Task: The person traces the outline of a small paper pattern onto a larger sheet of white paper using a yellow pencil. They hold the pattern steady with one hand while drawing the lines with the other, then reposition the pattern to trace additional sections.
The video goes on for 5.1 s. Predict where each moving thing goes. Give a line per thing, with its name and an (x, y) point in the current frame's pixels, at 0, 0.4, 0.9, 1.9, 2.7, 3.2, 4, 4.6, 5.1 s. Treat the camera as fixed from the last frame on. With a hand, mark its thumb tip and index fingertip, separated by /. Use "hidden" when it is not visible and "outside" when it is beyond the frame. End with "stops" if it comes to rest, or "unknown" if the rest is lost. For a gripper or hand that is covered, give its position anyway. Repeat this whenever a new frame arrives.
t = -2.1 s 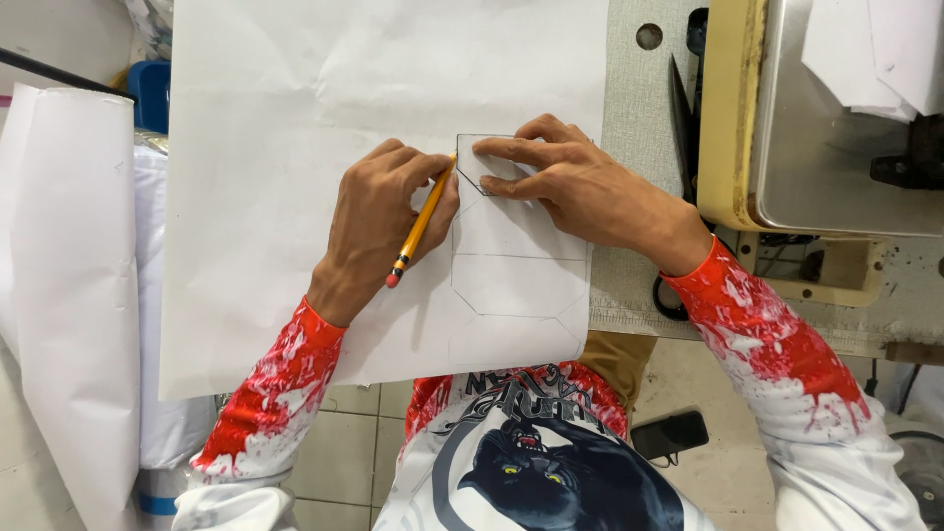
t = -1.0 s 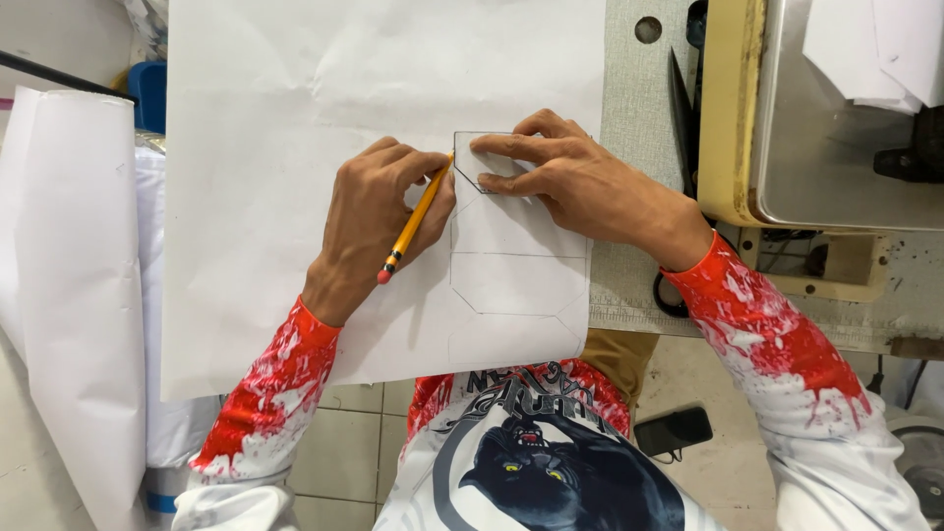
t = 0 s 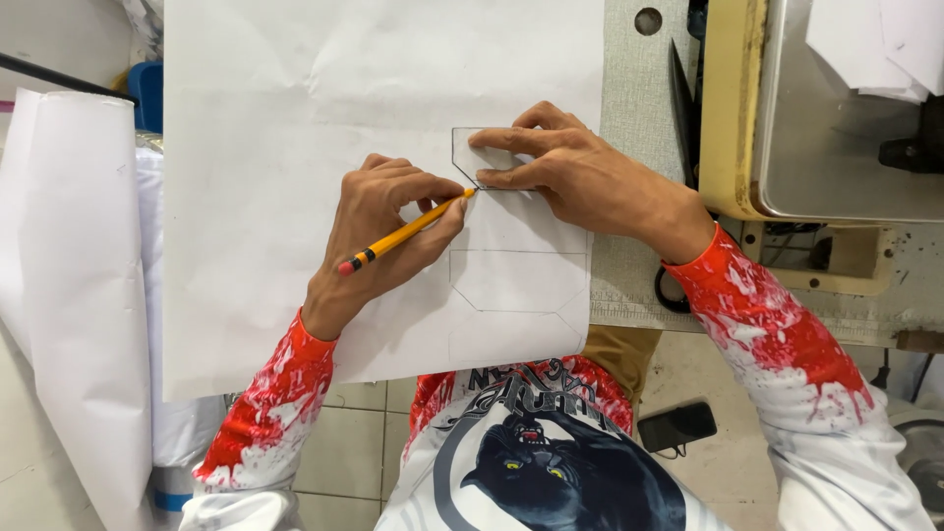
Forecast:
yellow pencil: (409, 230) (407, 225) (381, 195) (390, 203) (386, 194) (378, 188) (389, 62) (427, 81) (431, 87)
small paper pattern with cut corners: (513, 158) (513, 158) (513, 158) (513, 158) (514, 157) (515, 157) (535, 167) (517, 132) (521, 133)
left hand: (464, 203)/(462, 202) (458, 200)/(464, 205) (435, 173)/(440, 187) (445, 181)/(450, 191) (444, 173)/(445, 185) (442, 170)/(445, 181) (450, 38)/(428, 4) (493, 137)/(466, 29) (495, 137)/(469, 34)
right hand: (527, 179)/(477, 180) (526, 180)/(476, 181) (527, 181)/(475, 181) (526, 179)/(474, 181) (521, 181)/(474, 182) (527, 180)/(474, 180) (522, 155)/(554, 121) unknown

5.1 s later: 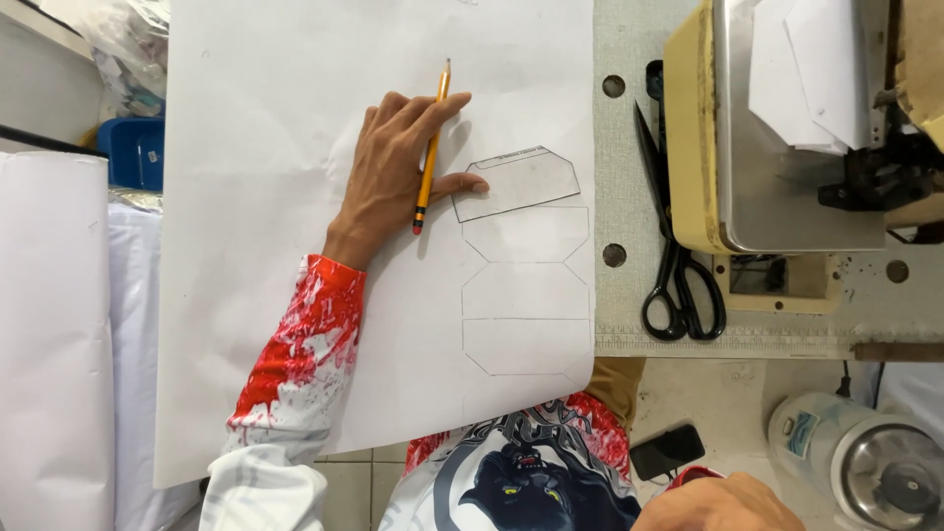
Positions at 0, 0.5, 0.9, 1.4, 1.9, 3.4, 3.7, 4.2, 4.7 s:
yellow pencil: (432, 146) (438, 160) (445, 167) (566, 160) (613, 227) (625, 239) (636, 262) (643, 284) (633, 285)
small paper pattern with cut corners: (516, 184) (520, 190) (537, 193) (521, 196) (524, 189) (518, 180) (518, 185) (521, 191) (528, 193)
left hand: (493, 188)/(466, 100) (496, 197)/(476, 117) (486, 183)/(480, 112) (500, 187)/(472, 104) (508, 188)/(524, 151) (508, 197)/(523, 180) (508, 203)/(523, 181) (507, 202)/(522, 180) (510, 205)/(527, 186)
right hand: outside (614, 463)/(609, 469) (428, 222)/(454, 199) (557, 221)/(522, 185) (567, 270)/(602, 254) (599, 256)/(600, 246) (649, 269)/(625, 238) (638, 262)/(623, 245) (605, 267)/(603, 252)

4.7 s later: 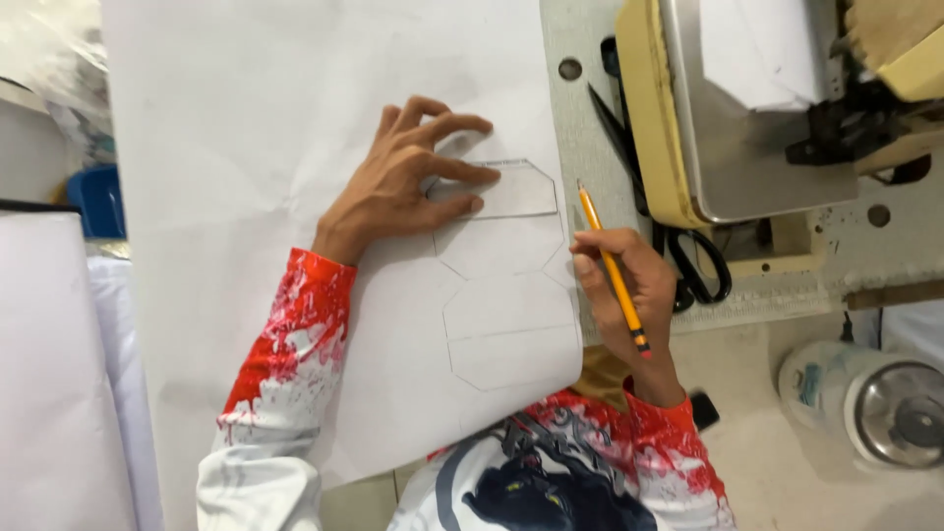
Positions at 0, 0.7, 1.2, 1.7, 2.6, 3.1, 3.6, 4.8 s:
yellow pencil: (612, 268) (614, 270) (615, 270) (618, 274) (614, 274) (592, 314) (599, 317) (596, 322)
right hand: (581, 255)/(578, 239) (578, 255)/(571, 242) (580, 256)/(573, 243) (581, 256)/(573, 242) (576, 266)/(570, 251) (557, 309)/(551, 292) (559, 314)/(552, 297) (555, 317)/(550, 303)

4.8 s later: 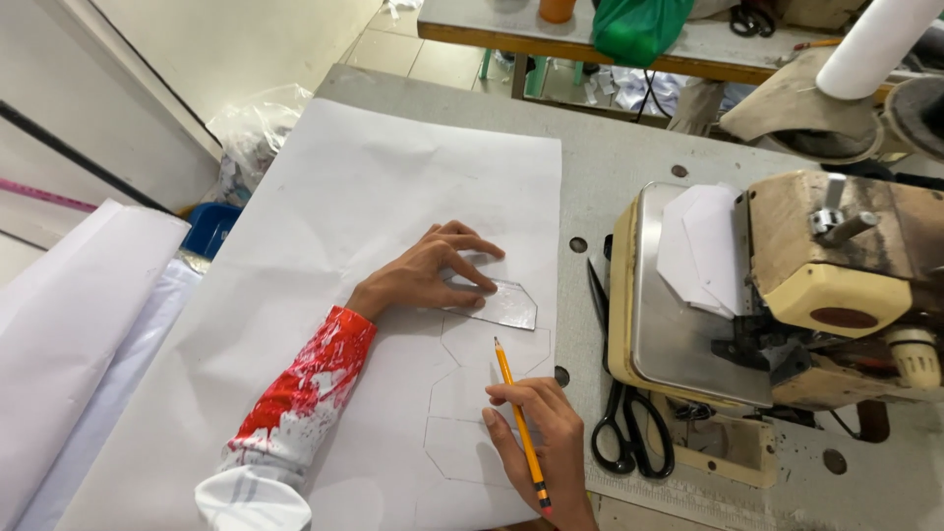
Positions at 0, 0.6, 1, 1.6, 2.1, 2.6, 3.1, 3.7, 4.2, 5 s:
yellow pencil: (521, 426) (516, 423) (514, 426) (514, 422) (512, 432) (503, 407) (506, 419) (499, 419) (498, 429) (560, 394)
small paper pattern with cut corners: (491, 301) (487, 297) (485, 299) (486, 295) (488, 305) (487, 293) (485, 306) (478, 307) (475, 313) (467, 307)
left hand: (483, 305)/(495, 293) (481, 302)/(493, 291) (479, 297)/(490, 291) (479, 300)/(491, 291) (480, 301)/(492, 290) (481, 298)/(493, 291) (478, 301)/(489, 295) (479, 302)/(481, 299) (474, 307)/(478, 302) (459, 314)/(481, 303)
right hand: (488, 407)/(489, 394) (484, 407)/(485, 395) (482, 406)/(482, 394) (483, 407)/(483, 395) (482, 408)/(482, 395) (469, 411)/(477, 382) (467, 413)/(479, 380) (458, 417)/(470, 383) (467, 423)/(472, 389) (526, 385)/(542, 361)

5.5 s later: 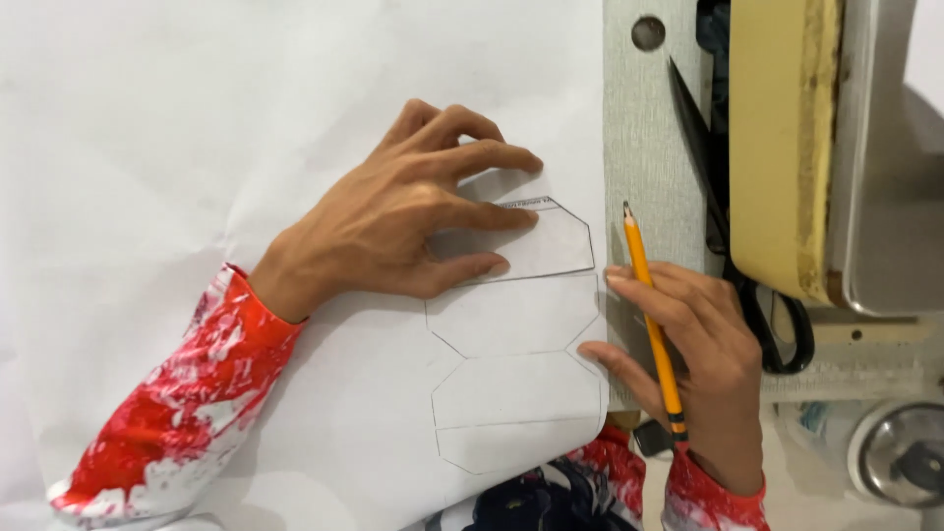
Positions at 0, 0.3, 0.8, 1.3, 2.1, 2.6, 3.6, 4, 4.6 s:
yellow pencil: (653, 327) (653, 334) (661, 315) (627, 313) (671, 326) (654, 325) stops
left hand: (513, 261)/(531, 225) (517, 260)/(536, 228) (516, 266)/(534, 230) (516, 266)/(534, 229) (515, 260)/(536, 225) (508, 257)/(533, 225) (461, 267)/(505, 232) stops
right hand: (583, 341)/(615, 282) (596, 336)/(610, 288) (599, 321)/(616, 273) (586, 328)/(615, 299) (630, 300)/(640, 291) (609, 303)/(632, 295) (595, 304)/(633, 296) stops

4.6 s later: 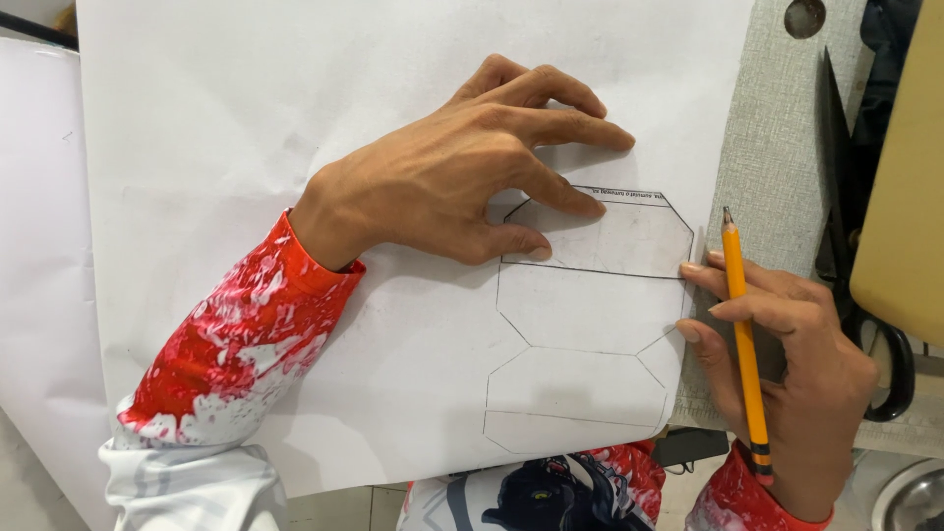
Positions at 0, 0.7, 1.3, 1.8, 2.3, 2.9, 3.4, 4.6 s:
yellow pencil: (745, 347) (743, 340) (742, 340) (744, 344) (740, 340) (806, 378) (779, 408) (763, 409)
small paper pattern with cut corners: (597, 230) (600, 230) (600, 229) (600, 230) (610, 230) (619, 231) stops
left hand: (550, 253)/(601, 219) (554, 249)/(598, 223) (554, 251)/(597, 220) (552, 250)/(598, 219) (565, 264)/(603, 242) (589, 286)/(629, 258) (605, 335)/(650, 266) (608, 340)/(644, 265)
right hand: (681, 313)/(730, 312) (700, 316)/(725, 313) (701, 316)/(721, 312) (688, 305)/(724, 306) (682, 313)/(718, 310) (766, 380)/(748, 305) (745, 352)/(749, 322) (734, 352)/(732, 329)

